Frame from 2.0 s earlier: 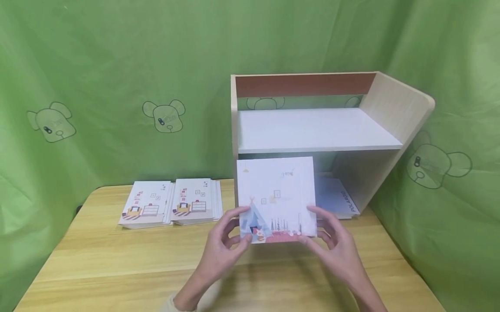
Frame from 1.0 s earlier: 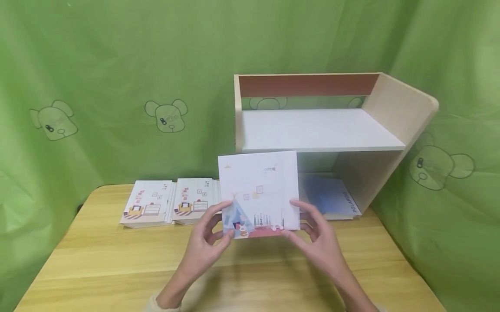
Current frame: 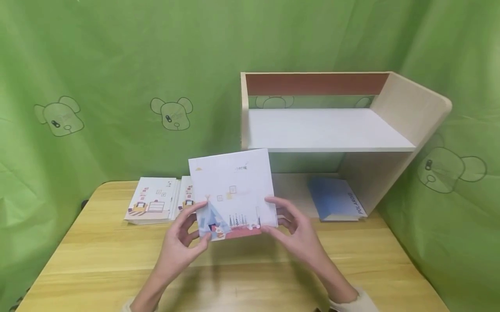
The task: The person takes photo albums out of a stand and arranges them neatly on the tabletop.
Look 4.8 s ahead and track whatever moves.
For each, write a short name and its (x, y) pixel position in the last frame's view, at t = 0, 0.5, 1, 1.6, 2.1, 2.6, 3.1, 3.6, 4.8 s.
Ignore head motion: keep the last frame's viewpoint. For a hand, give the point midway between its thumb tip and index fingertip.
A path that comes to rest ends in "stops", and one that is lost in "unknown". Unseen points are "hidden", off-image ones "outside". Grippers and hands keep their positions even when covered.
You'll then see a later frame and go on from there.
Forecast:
white photo album stack with blue tent cover: (233, 194) (217, 195) (203, 195) (198, 197) (191, 202) (185, 206) (177, 210) (167, 214) (145, 236)
left hand: (221, 220) (205, 221) (191, 220) (183, 219) (174, 217) (170, 221) (161, 223) (151, 224) (132, 241)
right hand: (277, 213) (262, 212) (249, 210) (243, 209) (234, 212) (228, 212) (219, 215) (209, 222) (185, 241)

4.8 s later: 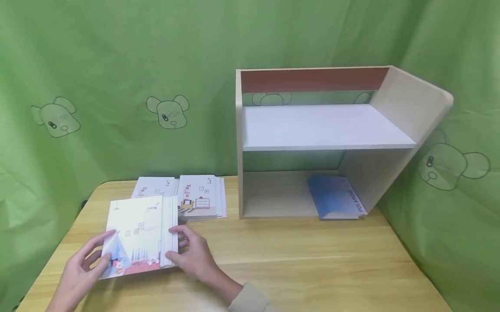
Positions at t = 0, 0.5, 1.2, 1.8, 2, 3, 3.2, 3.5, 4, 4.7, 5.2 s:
white photo album stack with blue tent cover: (141, 236) (136, 242) (136, 253) (136, 257) stops
left hand: (129, 241) (125, 247) (126, 256) (126, 259) (126, 259) (126, 260) (127, 258) (134, 251) (148, 241) (167, 230) (181, 225)
right hand: (182, 241) (177, 247) (176, 256) (175, 261) (174, 261) (176, 263) (177, 262) (183, 258) (199, 249) (218, 230) (236, 223)

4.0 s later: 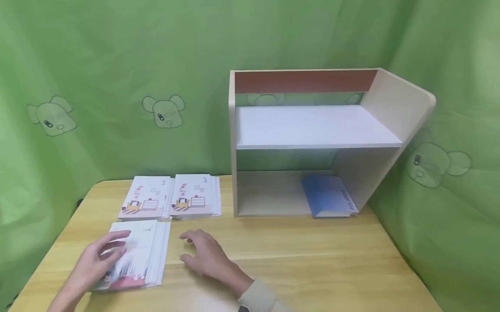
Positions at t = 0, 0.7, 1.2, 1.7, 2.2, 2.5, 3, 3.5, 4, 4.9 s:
left hand: (143, 239) (163, 227) (176, 223) (188, 218) (202, 215) (213, 214) (233, 214) (251, 218) (272, 215) (300, 210)
right hand: (194, 246) (213, 228) (231, 220) (246, 216) (260, 214) (268, 212) (284, 214) (297, 216) (315, 219) (340, 213)

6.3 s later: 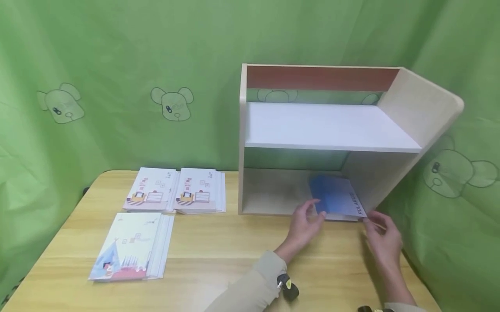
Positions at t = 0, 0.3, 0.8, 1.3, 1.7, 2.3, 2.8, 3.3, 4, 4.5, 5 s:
blue Polaroid photo album: (337, 197) (337, 197) (337, 197) (338, 197) (337, 198) (337, 200) (339, 200) (338, 200) (337, 202) (331, 206) (331, 207)
left hand: (334, 206) (333, 204) (336, 205) (341, 203) (343, 203) (341, 205) (339, 206) (337, 208) (334, 214) (328, 218) (328, 221)
right hand: (378, 215) (376, 215) (373, 215) (370, 213) (369, 213) (368, 217) (368, 217) (367, 218) (369, 216) (362, 217) (363, 219)

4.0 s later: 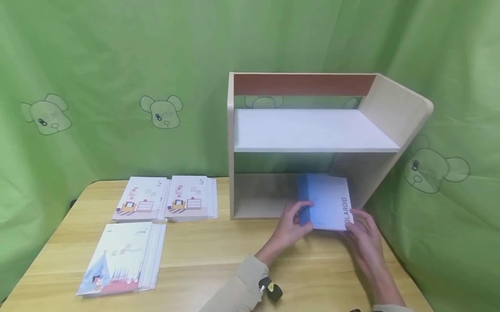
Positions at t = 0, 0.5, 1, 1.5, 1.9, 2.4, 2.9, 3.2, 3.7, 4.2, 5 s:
blue Polaroid photo album: (325, 202) (320, 206) (319, 207) (320, 207) (317, 207) (314, 207) (306, 206) (301, 206) (291, 207) (279, 207) (260, 207)
left hand: (324, 214) (318, 218) (318, 221) (317, 221) (314, 222) (310, 221) (302, 223) (296, 224) (285, 224) (274, 225) (255, 228)
right hand: (357, 215) (351, 215) (352, 217) (353, 218) (351, 218) (348, 219) (341, 218) (335, 217) (326, 218) (315, 218) (296, 217)

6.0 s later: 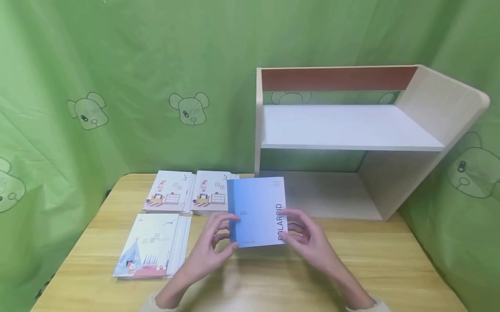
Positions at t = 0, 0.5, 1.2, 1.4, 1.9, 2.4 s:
blue Polaroid photo album: (257, 211) (243, 217) (225, 225) (222, 228) (217, 234) (216, 237)
left hand: (251, 231) (237, 232) (220, 237) (217, 238) (215, 242) (212, 243)
right hand: (291, 223) (275, 226) (255, 234) (252, 236) (247, 240) (244, 242)

